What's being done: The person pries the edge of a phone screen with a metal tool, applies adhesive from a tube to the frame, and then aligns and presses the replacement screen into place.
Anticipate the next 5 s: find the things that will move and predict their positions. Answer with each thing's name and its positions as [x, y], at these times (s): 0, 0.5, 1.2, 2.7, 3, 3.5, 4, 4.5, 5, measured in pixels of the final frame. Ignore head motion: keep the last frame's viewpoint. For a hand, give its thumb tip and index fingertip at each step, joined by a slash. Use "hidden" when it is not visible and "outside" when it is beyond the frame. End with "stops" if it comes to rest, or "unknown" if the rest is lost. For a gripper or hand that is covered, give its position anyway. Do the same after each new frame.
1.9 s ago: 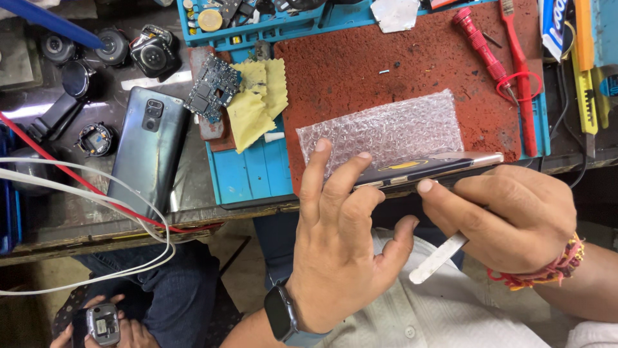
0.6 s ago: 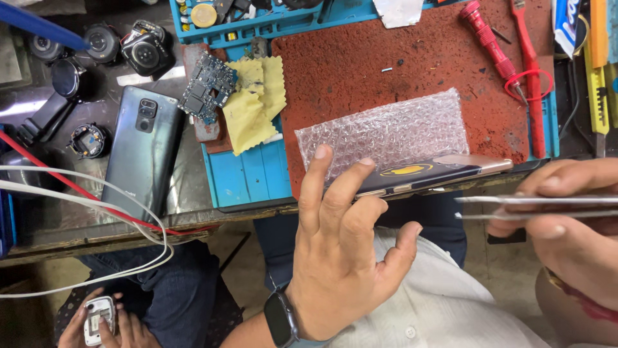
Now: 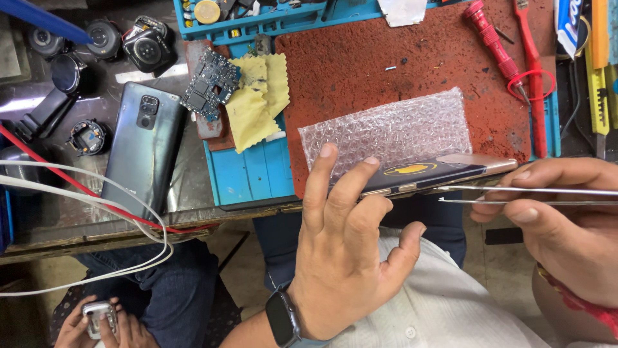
metal tweezers: [536, 196] [536, 196] [536, 196] [533, 196] [544, 204] [502, 230] [474, 219] [471, 230] [489, 236]
right hand: [526, 205]/[526, 185] [525, 206]/[526, 186] [525, 206]/[525, 187] [523, 204]/[521, 186] [532, 203]/[532, 192] [451, 205]/[463, 191] [438, 208]/[447, 190] [445, 204]/[445, 184] [452, 198]/[459, 182]

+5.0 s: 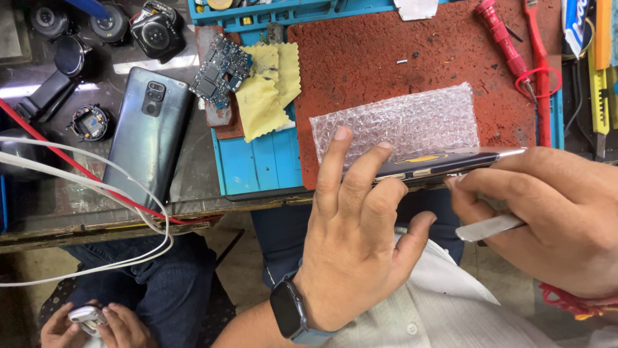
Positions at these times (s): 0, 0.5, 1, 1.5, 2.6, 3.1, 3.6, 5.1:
metal tweezers: [497, 226] [473, 220] [472, 221] [462, 212] [569, 223] [493, 220] [480, 195] [496, 234]
left hand: [424, 220]/[401, 180] [421, 221]/[400, 181] [424, 223]/[402, 181] [420, 223]/[402, 181] [424, 219]/[400, 193] [425, 220]/[403, 188] stops
right hand: [460, 190]/[469, 173] [447, 197]/[453, 173] [466, 213]/[454, 182] [448, 205]/[453, 177] [544, 201]/[522, 203] [455, 217]/[454, 190] [449, 193]/[459, 175] [461, 197]/[474, 172]

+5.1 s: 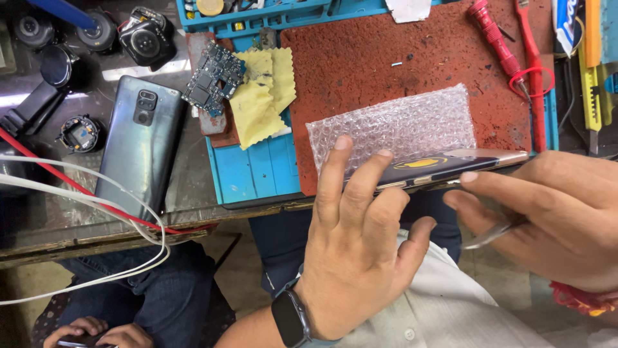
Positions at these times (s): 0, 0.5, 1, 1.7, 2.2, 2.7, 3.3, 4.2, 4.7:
gold smartphone: [444, 167] [443, 165] [428, 162] [422, 161] [425, 165] [429, 161] [400, 133] [399, 142] [399, 142]
metal tweezers: [495, 233] [444, 236] outside [549, 69] [561, 73] stops
blue and white adhesive tube: [566, 17] [566, 17] [566, 17] [566, 17] outside outside outside [464, 226] [477, 249]
left hand: [425, 223]/[403, 186] [420, 224]/[403, 183] [426, 228]/[399, 188] [436, 224]/[415, 194] [433, 228]/[411, 194] [437, 227]/[415, 188] [425, 162]/[371, 99] [486, 287]/[484, 235] [468, 293]/[450, 257]
right hand: [460, 197]/[473, 172] [441, 215]/[433, 177] [583, 93]/[583, 69] [592, 78]/[611, 66] [587, 21]/outside outside outside [515, 212]/[485, 173] [532, 240]/[533, 196]

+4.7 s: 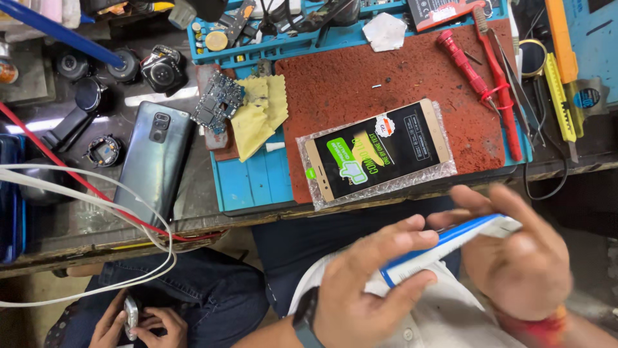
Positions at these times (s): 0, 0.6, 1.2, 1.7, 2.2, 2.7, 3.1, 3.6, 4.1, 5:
gold smartphone: [375, 151] [375, 151] [375, 151] [375, 151] [396, 147] [412, 147] [417, 178] [423, 188] [406, 197] [441, 172]
blue and white adhesive tube: [444, 246] [481, 230] [504, 235] [546, 197] [585, 155] [585, 148] [580, 161] [587, 216] outside outside
left hand: [431, 282]/[407, 244] [440, 276]/[415, 200] [475, 287]/[461, 233] [474, 253]/[463, 174] [413, 191]/[407, 101] [425, 182]/[396, 83] [442, 198]/[391, 143] [442, 209]/[384, 174] [432, 221]/[373, 169] [453, 198]/[434, 132]
right hand: [495, 236]/[490, 195] [523, 222]/[516, 202] [576, 219]/[580, 186] [567, 216]/[589, 172] [614, 162]/[617, 147] outside outside outside outside outside

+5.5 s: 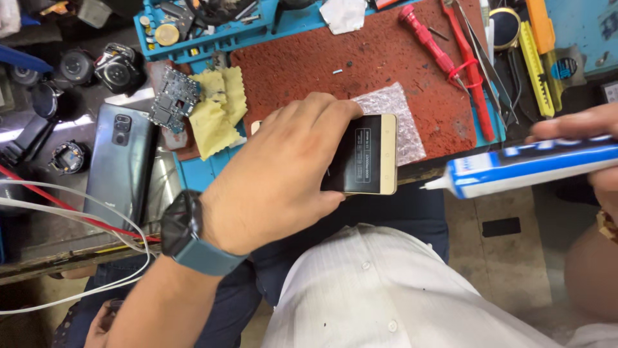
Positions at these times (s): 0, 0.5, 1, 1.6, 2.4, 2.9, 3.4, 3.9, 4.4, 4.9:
gold smartphone: [343, 157] [346, 160] [352, 156] [347, 177] [343, 167] [294, 204] [316, 209] [333, 176] [316, 171] [312, 171]
blue and white adhesive tube: [536, 164] [505, 165] [520, 163] [543, 151] [559, 151] [513, 124] [487, 134] [557, 185] [533, 191] [530, 194]
left hand: [339, 191]/[351, 105] [331, 190]/[357, 121] [330, 191]/[359, 114] [357, 204]/[321, 129] [374, 174]/[291, 148] [359, 200]/[233, 203] [354, 189]/[238, 204] [343, 182]/[329, 167] [336, 182]/[339, 159] [343, 185]/[340, 162]
right hand: [562, 142]/[559, 118] [536, 169]/[531, 131] [548, 163]/[550, 125] [580, 107]/[575, 98] [603, 102]/[589, 94] [561, 118]/[543, 116] [542, 130]/[515, 130] [607, 216]/[609, 209] [564, 245]/[582, 243] [547, 259]/[571, 265]

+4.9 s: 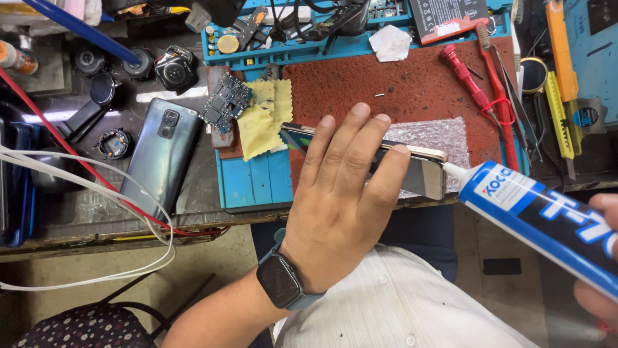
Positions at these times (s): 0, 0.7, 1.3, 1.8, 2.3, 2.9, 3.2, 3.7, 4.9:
gold smartphone: [372, 160] [369, 162] [368, 166] [371, 147] [377, 155] [393, 146] stops
blue and white adhesive tube: [546, 220] [525, 247] [521, 248] outside [575, 156] [571, 180] [563, 198] [550, 220] [524, 252]
left hand: [386, 183]/[396, 156] [389, 184]/[395, 160] [384, 184]/[392, 162] [403, 166]/[429, 113] [380, 173]/[407, 130] [474, 200]/[478, 176] [470, 203]/[467, 188] [448, 218]/[454, 205] [424, 206]/[429, 197]
right hand: [561, 285]/[586, 292] [546, 299]/[571, 311] [529, 290]/[558, 309] outside outside/[613, 158] outside/[612, 168] [613, 206]/[608, 189] [612, 238]/[606, 209] [569, 285]/[546, 246]

